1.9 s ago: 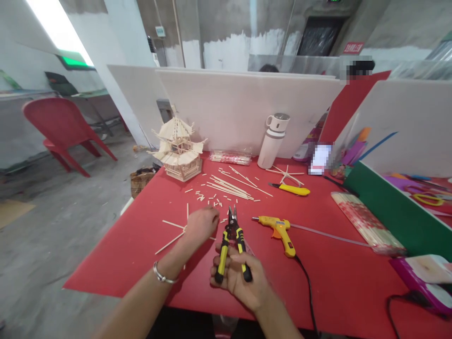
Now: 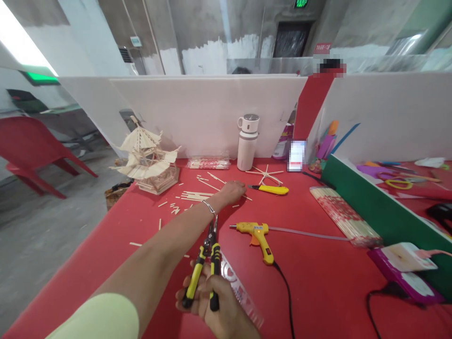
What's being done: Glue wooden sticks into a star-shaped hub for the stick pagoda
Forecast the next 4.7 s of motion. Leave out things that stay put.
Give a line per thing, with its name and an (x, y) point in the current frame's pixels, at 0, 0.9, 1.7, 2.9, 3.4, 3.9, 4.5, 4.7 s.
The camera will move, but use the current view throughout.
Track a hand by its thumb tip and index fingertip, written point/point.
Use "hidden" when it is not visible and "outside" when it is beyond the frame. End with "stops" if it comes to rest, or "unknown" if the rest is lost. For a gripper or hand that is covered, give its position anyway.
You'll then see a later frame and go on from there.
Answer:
yellow and black snips: (208, 259) (184, 270) (177, 274) (180, 279) hidden hidden (178, 279) (178, 280)
thin wooden stick: (245, 197) (140, 248) (104, 281) (102, 276) (112, 268) (124, 259) (115, 269) (112, 272)
left hand: (241, 194)/(242, 196) (159, 243)/(168, 243) (134, 269)/(133, 283) (140, 264)/(135, 282) (147, 257)/(138, 279) (149, 253)/(140, 273) (147, 262)/(139, 281) (145, 266)/(136, 284)
right hand: (203, 287)/(197, 269) (180, 323)/(174, 296) (178, 327)/(187, 264) (181, 336)/(186, 269) unknown

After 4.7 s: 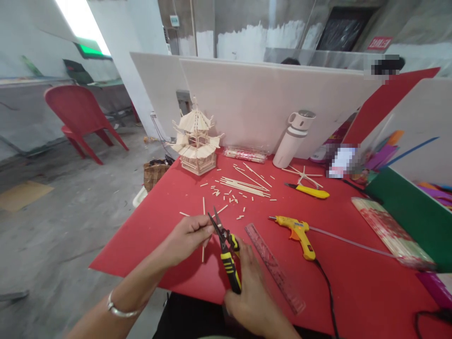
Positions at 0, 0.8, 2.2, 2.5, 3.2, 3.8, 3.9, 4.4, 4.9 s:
yellow and black snips: (227, 249) (230, 249) (230, 253) (230, 257) (229, 254) (240, 249) (235, 248) (229, 249) (229, 249)
left hand: (218, 228)/(206, 241) (219, 231)/(209, 245) (217, 230)/(210, 240) (216, 229)/(214, 241) (214, 224)/(210, 236) (212, 219)/(210, 225) (213, 219)/(212, 227) (213, 225)/(207, 240) (215, 230)/(214, 234)
right hand: (235, 295)/(235, 241) (237, 295)/(238, 240) (238, 302)/(232, 242) (238, 317)/(220, 260) (238, 305)/(215, 274) (241, 298)/(227, 261) (239, 293)/(231, 244) (239, 292)/(235, 238) (236, 291)/(231, 241)

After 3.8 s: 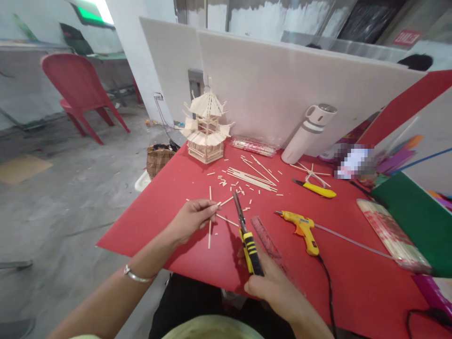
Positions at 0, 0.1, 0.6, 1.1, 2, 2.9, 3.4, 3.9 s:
yellow and black snips: (247, 239) (242, 238) (235, 238) (235, 238) (236, 240) (234, 249) (235, 253) hidden
thin wooden stick: (218, 206) (218, 206) (216, 213) (215, 217) (217, 218) (210, 213) (212, 216) (214, 216)
left hand: (223, 208)/(218, 214) (224, 208)/(220, 216) (225, 214)/(215, 228) (226, 218)/(222, 222) (227, 220)/(214, 235) (220, 212)/(208, 230) (224, 214)/(210, 230) (226, 215)/(215, 228)
right hand: (248, 285)/(234, 249) (246, 280)/(237, 234) (244, 279)/(241, 228) (240, 278)/(237, 231) (241, 281)/(241, 229) (241, 297)/(239, 238) (244, 312)/(231, 278) unknown

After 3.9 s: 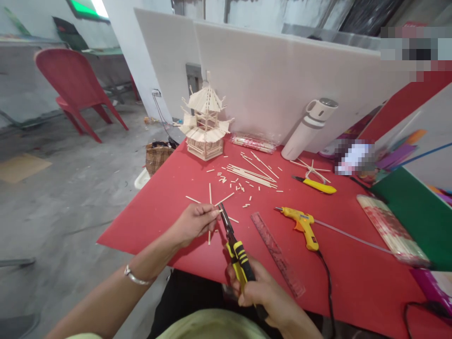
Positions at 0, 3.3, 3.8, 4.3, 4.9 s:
yellow and black snips: hidden (237, 234) (235, 232) (237, 235) (238, 244)

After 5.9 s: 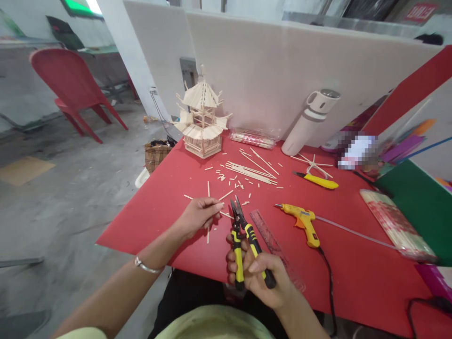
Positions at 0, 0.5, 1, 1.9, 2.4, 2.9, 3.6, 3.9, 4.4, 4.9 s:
yellow and black snips: (242, 235) (241, 238) hidden hidden (236, 236) (236, 235) (235, 232) (236, 236) (237, 245) (239, 245)
thin wooden stick: (218, 205) (224, 205) (218, 204) (214, 214) (214, 215) (215, 213) (216, 211) (212, 203) (215, 207) (219, 208)
left hand: (227, 205)/(221, 212) (232, 206)/(231, 207) (227, 205)/(222, 213) (224, 216)/(215, 230) (223, 217)/(215, 233) (224, 215)/(218, 226) (227, 216)/(220, 226) (220, 204)/(213, 217) (225, 207)/(213, 220) (227, 208)/(222, 216)

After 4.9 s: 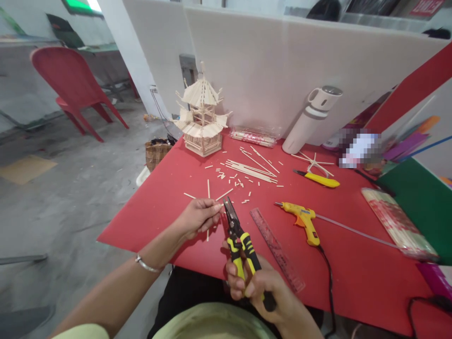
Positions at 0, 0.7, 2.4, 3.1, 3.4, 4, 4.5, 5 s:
thin wooden stick: (218, 206) (216, 198) (209, 216) (212, 216) (212, 217) (214, 217) (212, 219) (217, 216)
left hand: (226, 206)/(221, 214) (220, 199)/(215, 206) (216, 215)/(207, 230) (220, 218)/(209, 232) (221, 218)/(210, 232) (222, 218)/(212, 232) (219, 219)/(214, 229) (225, 217)/(213, 231)
right hand: (250, 294)/(229, 250) (251, 285)/(233, 263) (235, 284)/(231, 229) (236, 283)/(234, 230) (239, 283)/(235, 229) (240, 279)/(237, 225) (246, 283)/(240, 225) (240, 278)/(238, 226)

